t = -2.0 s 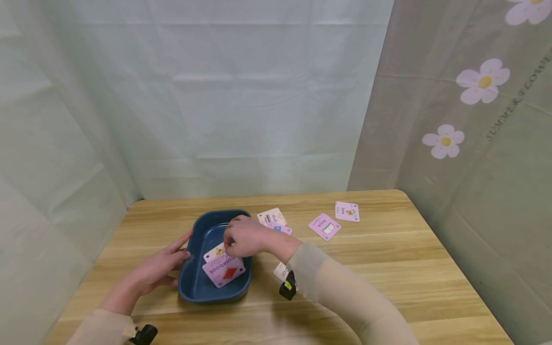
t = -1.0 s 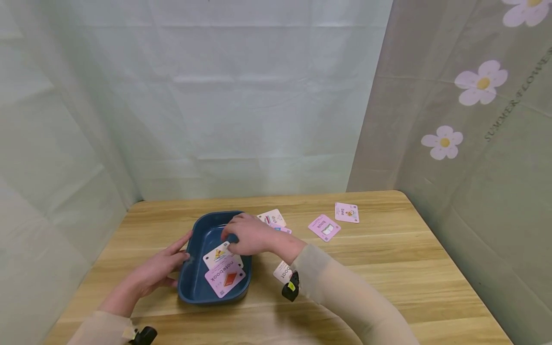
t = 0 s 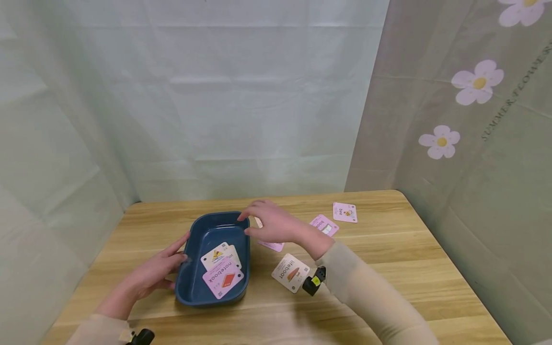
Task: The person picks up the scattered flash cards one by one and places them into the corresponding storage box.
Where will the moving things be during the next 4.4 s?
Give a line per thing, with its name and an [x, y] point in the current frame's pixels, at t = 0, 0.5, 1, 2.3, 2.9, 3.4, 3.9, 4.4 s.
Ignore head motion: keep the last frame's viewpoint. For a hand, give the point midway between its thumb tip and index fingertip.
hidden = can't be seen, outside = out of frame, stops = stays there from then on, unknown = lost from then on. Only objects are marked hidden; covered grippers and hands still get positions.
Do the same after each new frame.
right hand: [232, 227] [251, 216] [270, 207] [314, 196] [324, 196] [320, 208] [317, 215] [317, 220]

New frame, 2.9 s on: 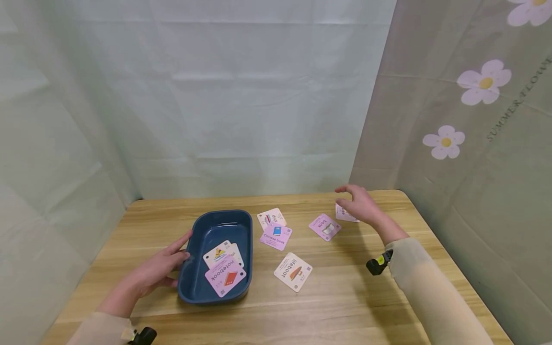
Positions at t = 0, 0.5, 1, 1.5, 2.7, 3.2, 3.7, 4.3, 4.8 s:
right hand: [327, 195] [322, 207] [320, 214] [319, 219] [317, 228] [317, 231] [317, 229] [317, 227] [318, 223]

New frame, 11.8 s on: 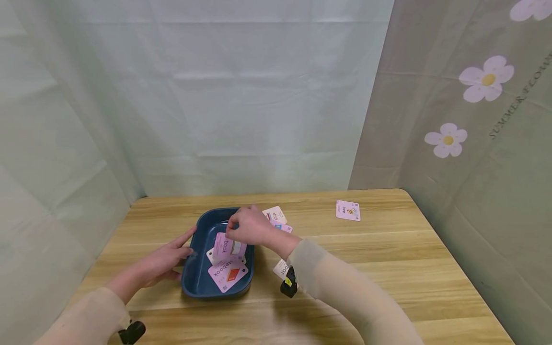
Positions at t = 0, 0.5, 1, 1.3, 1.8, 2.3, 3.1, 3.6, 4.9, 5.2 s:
right hand: [218, 237] [218, 230] [228, 217] [234, 215] [261, 205] [286, 197] [319, 187] [332, 189] [343, 202] [345, 205]

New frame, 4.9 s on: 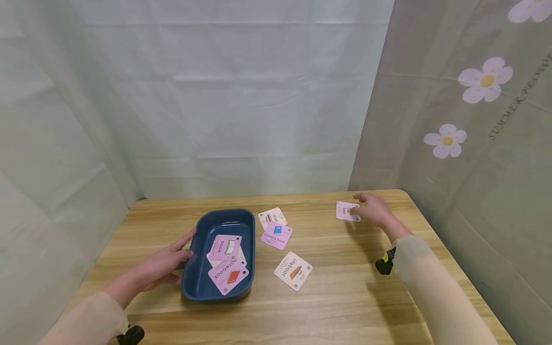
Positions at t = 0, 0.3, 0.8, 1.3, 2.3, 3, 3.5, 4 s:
right hand: [344, 203] [345, 206] [347, 210] [348, 211] [347, 215] stops

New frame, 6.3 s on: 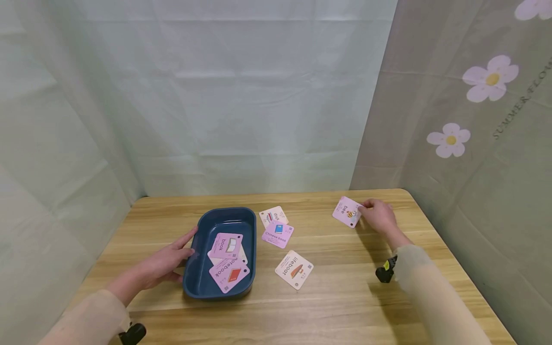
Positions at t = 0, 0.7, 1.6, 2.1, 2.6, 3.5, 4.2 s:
pink bee flash card: [348, 212] [348, 211] [340, 207] [336, 205] [329, 205] [312, 204] [297, 204]
right hand: [352, 207] [352, 206] [346, 201] [342, 198] [335, 197] [318, 197] [302, 196]

